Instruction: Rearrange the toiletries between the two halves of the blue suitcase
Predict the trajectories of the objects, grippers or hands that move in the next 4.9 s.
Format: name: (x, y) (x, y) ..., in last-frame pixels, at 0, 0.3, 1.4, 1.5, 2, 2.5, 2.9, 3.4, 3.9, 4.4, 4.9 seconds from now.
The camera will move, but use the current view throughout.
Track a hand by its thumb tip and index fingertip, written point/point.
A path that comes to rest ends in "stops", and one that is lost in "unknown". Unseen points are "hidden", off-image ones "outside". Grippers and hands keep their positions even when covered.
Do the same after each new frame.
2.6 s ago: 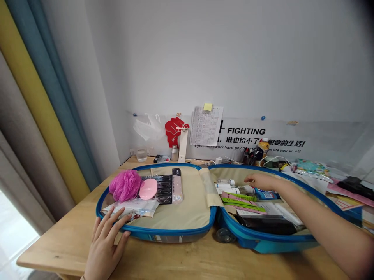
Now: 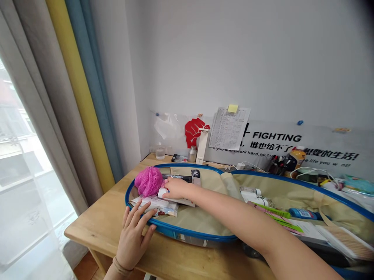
green and pink toothbrush packet: (271, 210) (271, 210) (268, 210) (268, 210) (231, 167) (180, 189) (183, 191) stops
green and pink toothbrush packet: (264, 215) (264, 215) (264, 215) (264, 215) (264, 215) (264, 215) (264, 215) (262, 214) (266, 212) (210, 169) (183, 188)
right hand: (162, 199)/(163, 193) (171, 189)/(169, 181) (279, 215)/(276, 212) (280, 214)/(281, 211) (237, 172)/(232, 168) (188, 189)/(187, 190) (232, 170)/(235, 174) (282, 224)/(274, 217) (278, 221)/(280, 215) (219, 168)/(215, 168) (187, 182)/(186, 183)

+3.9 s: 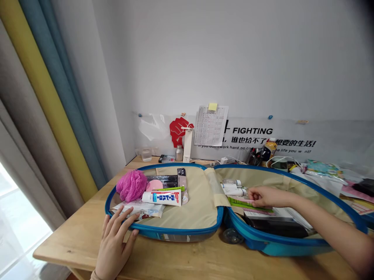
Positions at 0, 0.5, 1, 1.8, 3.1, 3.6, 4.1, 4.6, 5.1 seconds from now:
green and pink toothbrush packet: (244, 200) (194, 166) (168, 188) stops
green and pink toothbrush packet: (255, 208) (255, 208) (255, 208) (255, 208) (160, 189) (167, 192) stops
white tube with black cap: (235, 191) (235, 191) (235, 191) (235, 191) (235, 191) (235, 191) (235, 193) (240, 185) (173, 176)
right hand: (253, 206)/(255, 201) (201, 164)/(198, 164) (172, 181)/(172, 182) (247, 204)/(247, 201) (168, 187)/(163, 185) (207, 161)/(206, 162) (240, 197)/(238, 190) (246, 191)/(245, 188) (179, 181)/(178, 179)

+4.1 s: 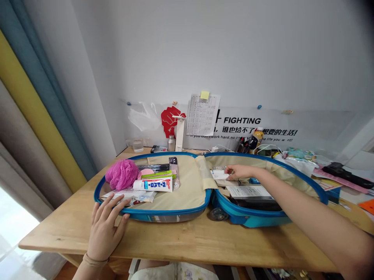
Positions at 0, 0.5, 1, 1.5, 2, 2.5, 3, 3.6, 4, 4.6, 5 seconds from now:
white tube with black cap: (223, 177) (228, 170) (164, 163) (160, 166) (157, 168) stops
small clear bottle with white cap: (221, 169) (221, 169) (221, 169) (221, 169) (221, 169) (221, 166) (158, 168) (146, 176) stops
small slim white bottle: (218, 173) (218, 173) (218, 173) (218, 173) (218, 173) (218, 173) (218, 173) (218, 173) (219, 173) (206, 150) (154, 166)
right hand: (227, 181)/(226, 175) (233, 175)/(232, 173) (171, 168)/(170, 166) unknown

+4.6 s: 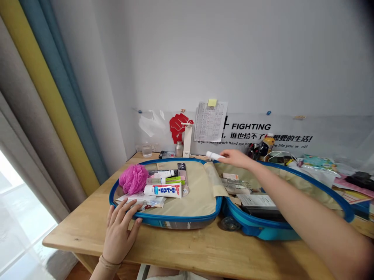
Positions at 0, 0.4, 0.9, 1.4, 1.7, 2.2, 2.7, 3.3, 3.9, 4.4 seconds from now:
small slim white bottle: (215, 156) (164, 172) (159, 177) stops
beige cosmetic tube: (236, 191) (236, 191) (236, 191) (236, 191) (236, 191) (235, 189) (232, 158) (156, 197) (160, 198) (160, 198)
long white carton: (257, 201) (257, 201) (257, 201) (257, 201) (257, 201) (257, 201) (257, 201) (257, 201) (257, 201) (264, 206)
left hand: (137, 217)/(141, 204) (139, 221)/(140, 203) (140, 223)/(138, 206) stops
right hand: (217, 160)/(217, 161) (164, 174)/(168, 172) (174, 168)/(173, 168) (240, 194)/(237, 187) (241, 198)/(237, 190) (239, 199)/(242, 193) (229, 163)/(228, 168) (165, 203)/(166, 196) (256, 197)/(241, 188) (277, 205)/(254, 197)

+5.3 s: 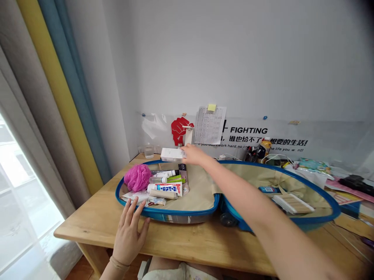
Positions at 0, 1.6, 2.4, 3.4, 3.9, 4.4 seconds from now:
long white carton: (174, 154) (158, 165) stops
black bag roll: hidden (260, 206) (163, 199) (167, 202) stops
clear box of cotton swabs: (293, 203) (293, 203) (293, 203) (293, 203) (287, 200) (244, 179)
left hand: (145, 217)/(143, 201) (145, 217)/(143, 201) (146, 218)/(138, 202) (147, 205)/(152, 191) stops
right hand: (183, 161)/(180, 151) (267, 208)/(259, 200) (171, 206)/(169, 190) (249, 180)/(250, 177) (277, 203)/(275, 190) (237, 177)/(234, 164)

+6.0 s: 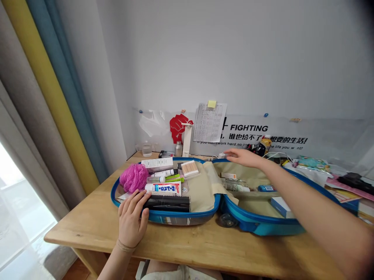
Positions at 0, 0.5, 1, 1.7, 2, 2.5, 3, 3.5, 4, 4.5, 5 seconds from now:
flat white and blue box: (283, 207) (286, 205) (239, 166) (194, 187) (181, 194) stops
white and pale green tube: (237, 187) (237, 187) (237, 187) (237, 187) (237, 187) (233, 186) (233, 186) (228, 160) (163, 185) stops
right hand: (226, 158)/(221, 153) (286, 209)/(282, 201) (241, 173)/(237, 160) unknown

